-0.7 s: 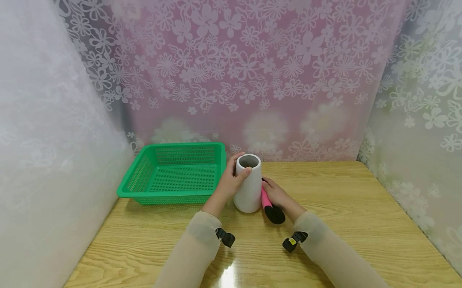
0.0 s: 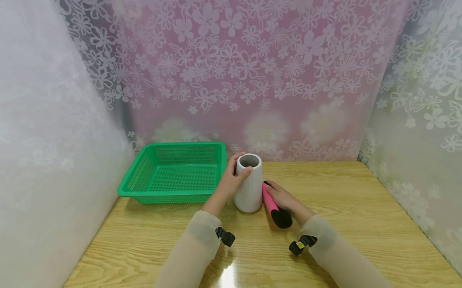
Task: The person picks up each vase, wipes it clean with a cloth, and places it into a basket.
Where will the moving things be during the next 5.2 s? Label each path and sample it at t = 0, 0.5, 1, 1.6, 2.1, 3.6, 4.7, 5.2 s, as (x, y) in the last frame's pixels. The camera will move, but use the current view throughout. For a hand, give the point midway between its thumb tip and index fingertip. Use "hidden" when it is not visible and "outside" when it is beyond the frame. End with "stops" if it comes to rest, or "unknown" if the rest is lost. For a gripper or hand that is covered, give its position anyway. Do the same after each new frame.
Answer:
pink and black cloth: (274, 206) (279, 201) (284, 191) (285, 187) (285, 183) (280, 179) (265, 176) (265, 176)
right hand: (270, 182) (276, 180) (282, 169) (284, 162) (286, 159) (284, 153) (272, 153) (273, 153)

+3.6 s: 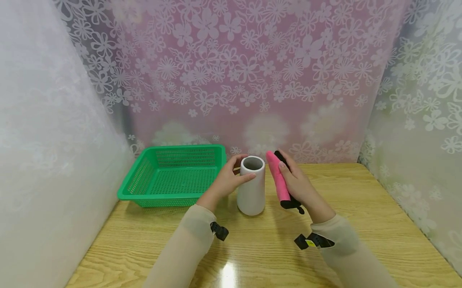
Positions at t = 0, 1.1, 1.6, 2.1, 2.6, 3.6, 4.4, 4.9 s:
pink and black cloth: (280, 181) (265, 178) (265, 178) (266, 182) (267, 195) (269, 206) (277, 204) (279, 196)
right hand: (284, 155) (271, 156) (272, 155) (272, 158) (271, 167) (269, 179) (274, 181) (279, 173)

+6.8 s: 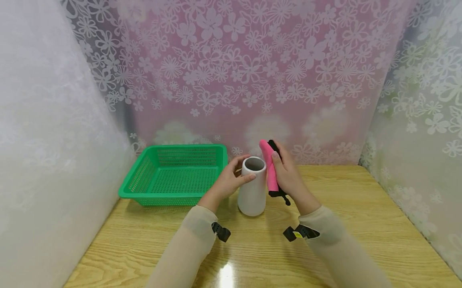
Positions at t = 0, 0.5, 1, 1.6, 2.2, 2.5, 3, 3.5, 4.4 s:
pink and black cloth: (271, 170) (267, 173) (267, 175) (268, 179) (269, 193) (269, 200) (271, 208) (273, 208) (278, 209)
right hand: (277, 145) (274, 149) (275, 152) (275, 156) (273, 167) (273, 173) (273, 182) unknown

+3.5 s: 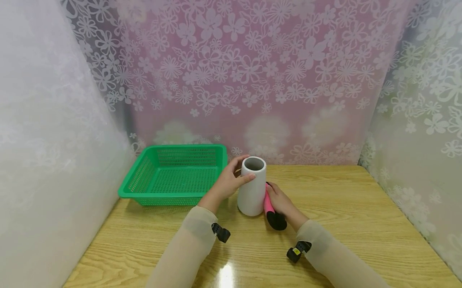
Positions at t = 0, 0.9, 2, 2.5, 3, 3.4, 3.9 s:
pink and black cloth: (273, 208) (277, 209) (286, 194) (284, 187) (281, 180) (278, 174) (275, 169)

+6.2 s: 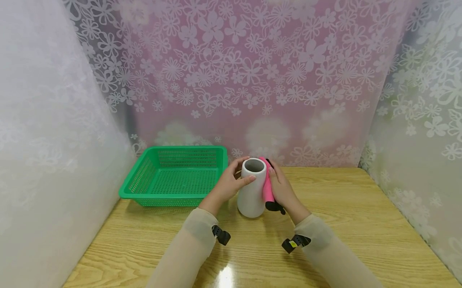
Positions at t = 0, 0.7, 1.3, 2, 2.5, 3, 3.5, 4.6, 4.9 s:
pink and black cloth: (269, 186) (269, 201) (271, 208) (273, 209) (277, 211) (281, 209) (285, 202) (288, 194) (288, 193)
right hand: (272, 162) (272, 175) (271, 184) (272, 185) (274, 188) (278, 186) (283, 179) (288, 171) (288, 169)

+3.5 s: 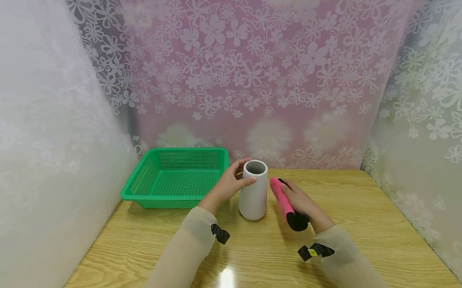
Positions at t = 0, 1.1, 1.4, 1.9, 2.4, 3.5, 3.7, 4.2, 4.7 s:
pink and black cloth: (286, 204) (289, 196) (289, 195) (290, 195) (289, 195) (285, 187) (282, 184) (273, 177) (265, 178)
right hand: (285, 181) (289, 173) (290, 171) (290, 171) (291, 171) (289, 162) (288, 159) (281, 156) (273, 159)

